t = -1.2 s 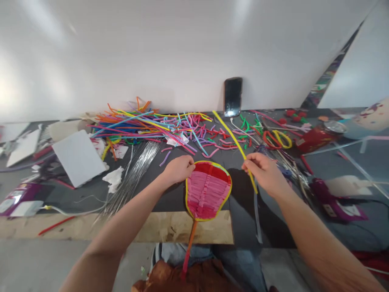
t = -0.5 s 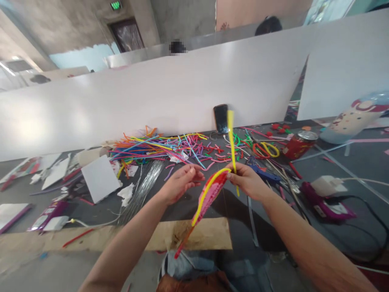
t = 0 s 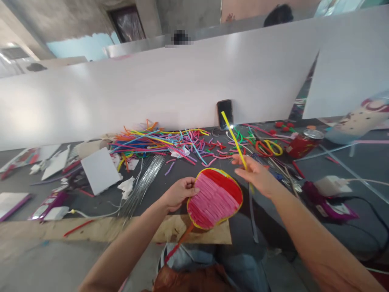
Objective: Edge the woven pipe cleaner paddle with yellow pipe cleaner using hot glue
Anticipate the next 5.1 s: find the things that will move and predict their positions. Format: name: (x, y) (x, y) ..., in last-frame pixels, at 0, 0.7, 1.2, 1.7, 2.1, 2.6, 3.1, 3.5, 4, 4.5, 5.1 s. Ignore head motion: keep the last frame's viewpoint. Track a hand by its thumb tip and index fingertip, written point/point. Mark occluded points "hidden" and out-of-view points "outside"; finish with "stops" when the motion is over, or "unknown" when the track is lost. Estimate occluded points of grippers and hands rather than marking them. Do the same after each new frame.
pink and red woven pipe cleaner paddle: (213, 199) (205, 201) (206, 203) (203, 201) (205, 202) (206, 203) (211, 207) (211, 206) (215, 209) (217, 215) (217, 210)
yellow pipe cleaner: (236, 144) (198, 183) (192, 180) (188, 183) (189, 184) (189, 182) (198, 182) (204, 181) (208, 184) (208, 189) (208, 186)
left hand: (202, 192)/(201, 187) (183, 207)/(187, 207) (180, 207)/(180, 214) (180, 210)/(181, 215) (183, 210)/(184, 216) (187, 210)/(184, 217) (186, 213)/(185, 217) (188, 210)/(190, 214) (192, 212)/(195, 217) (194, 222)/(193, 227) (196, 218)/(198, 223)
right hand: (234, 169)/(232, 158) (211, 174)/(209, 179) (201, 176)/(200, 179) (201, 177)/(197, 183) (204, 177)/(199, 184) (201, 181)/(197, 184) (207, 188)/(204, 186) (216, 185)/(215, 185) (219, 189)/(213, 190) (218, 190)/(216, 196) (217, 185)/(214, 190)

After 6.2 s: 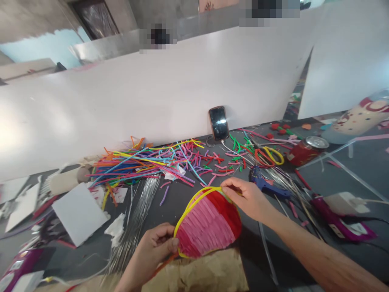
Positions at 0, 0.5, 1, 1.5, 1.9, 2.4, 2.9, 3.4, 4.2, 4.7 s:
pink and red woven pipe cleaner paddle: (207, 225) (193, 197) (210, 215) (203, 201) (207, 198) (209, 204) (211, 211) (211, 215) (208, 219) (208, 222)
yellow pipe cleaner: (205, 193) (216, 162) (226, 162) (218, 169) stops
left hand: (181, 239)/(182, 243) (172, 223)/(174, 225) (177, 236)/(175, 232) (172, 234)/(173, 239) (187, 234)/(187, 229) (201, 232)/(201, 229) (195, 216)/(199, 209) (197, 205)/(197, 211) (198, 190)/(200, 190) (198, 189)/(199, 195)
right hand: (224, 187)/(221, 191) (249, 175)/(246, 175) (243, 173)/(238, 170) (235, 176)/(228, 176) (224, 176)/(221, 181) (219, 177)/(218, 183) (217, 181)/(216, 185) (216, 184)/(215, 186) (216, 188)/(215, 193) (215, 190)/(214, 195)

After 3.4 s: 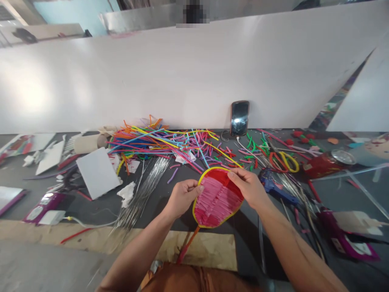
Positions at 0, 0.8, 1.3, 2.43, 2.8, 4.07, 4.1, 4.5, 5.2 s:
pink and red woven pipe cleaner paddle: (216, 199) (214, 202) (213, 204) (219, 191) (209, 184) (207, 189) (207, 189) (207, 192) (208, 175)
left hand: (206, 187)/(203, 193) (210, 173)/(210, 176) (211, 173)/(209, 179) (214, 216)/(216, 191) (190, 201)/(204, 188) (195, 185)/(195, 188) (195, 185)/(194, 189) (194, 181)/(196, 186) (201, 198)/(210, 196)
right hand: (227, 173)/(224, 176) (227, 176)/(223, 181) (226, 178)/(223, 183) (237, 169)/(232, 171) (252, 171)/(238, 172) (228, 191)/(226, 195) (227, 191)/(226, 195) (229, 191)/(228, 197) (229, 169)/(224, 167)

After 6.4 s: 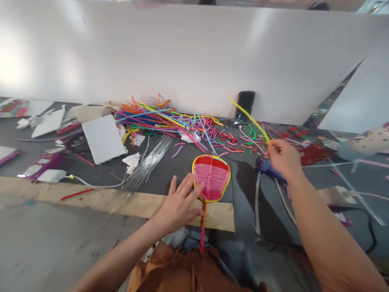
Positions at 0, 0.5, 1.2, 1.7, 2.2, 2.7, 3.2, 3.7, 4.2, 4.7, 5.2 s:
yellow pipe cleaner: (253, 120) (205, 162) (208, 148) (220, 192) (221, 174) (210, 153) (209, 152) (209, 154) (208, 154) (204, 154) (212, 141)
left hand: (199, 205)/(202, 183) (204, 176)/(199, 177) (199, 161)/(198, 170) (197, 191)/(208, 190) (195, 179)/(202, 180) (197, 156)/(198, 160) (195, 156)/(198, 157) (195, 160)/(199, 161) (194, 161)/(198, 158) (193, 162)/(195, 165) (194, 163)/(195, 165)
right hand: (271, 148)/(265, 143) (242, 176)/(233, 172) (258, 202)/(253, 183) (203, 214)/(209, 189) (223, 206)/(217, 188) (226, 158)/(219, 156) (224, 159)/(219, 157) (224, 162)/(219, 159) (224, 164)/(218, 160) (226, 163)/(221, 159) (204, 159)/(198, 158)

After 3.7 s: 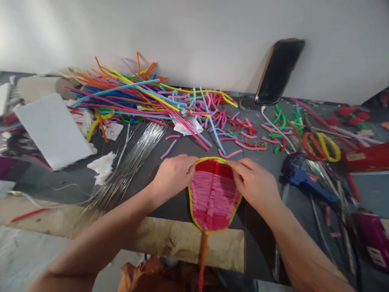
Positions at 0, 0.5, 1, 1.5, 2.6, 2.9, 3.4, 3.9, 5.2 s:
yellow pipe cleaner: (213, 159) (212, 159) (207, 160) (222, 140) (193, 160) (191, 162) (190, 167) (191, 167) (192, 162)
left hand: (192, 164)/(197, 165) (190, 166)/(197, 161) (190, 167)/(193, 169) (190, 170)/(192, 171) (189, 255)/(200, 235) (189, 256)/(200, 234) (189, 253)/(200, 233) (188, 252)/(201, 234) (193, 258)/(200, 229)
right hand: (235, 169)/(227, 162) (235, 171)/(225, 163) (237, 172)/(230, 163) (205, 163)/(196, 160) (185, 199)/(194, 203) (184, 201)/(192, 203) (180, 207)/(187, 209) (180, 207)/(188, 210) (184, 199)/(188, 200)

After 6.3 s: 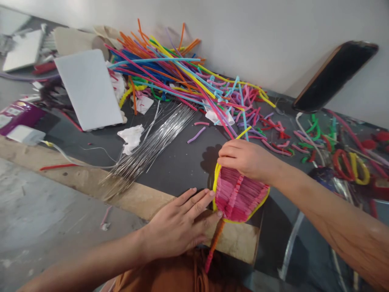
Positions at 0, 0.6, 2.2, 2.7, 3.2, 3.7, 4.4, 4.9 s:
pink and red woven pipe cleaner paddle: (240, 190) (240, 190) (245, 230) (253, 232) (246, 223) (239, 222) (230, 213) (240, 211)
yellow pipe cleaner: (218, 165) (233, 140) (251, 172) (257, 168) (269, 169) (274, 169) stops
left hand: (207, 239)/(221, 212) (201, 226)/(214, 201) (241, 180)/(244, 189) (271, 192)/(254, 186) (266, 182)/(254, 183) (252, 184)/(244, 181) (234, 165)/(227, 164) (244, 166)/(233, 148)
right hand: (225, 160)/(218, 165) (243, 154)/(244, 147) (318, 226)/(271, 194) (289, 198)/(271, 173) (271, 183)/(253, 172) (272, 192)/(258, 169) (272, 208)/(257, 206) (280, 205)/(265, 203)

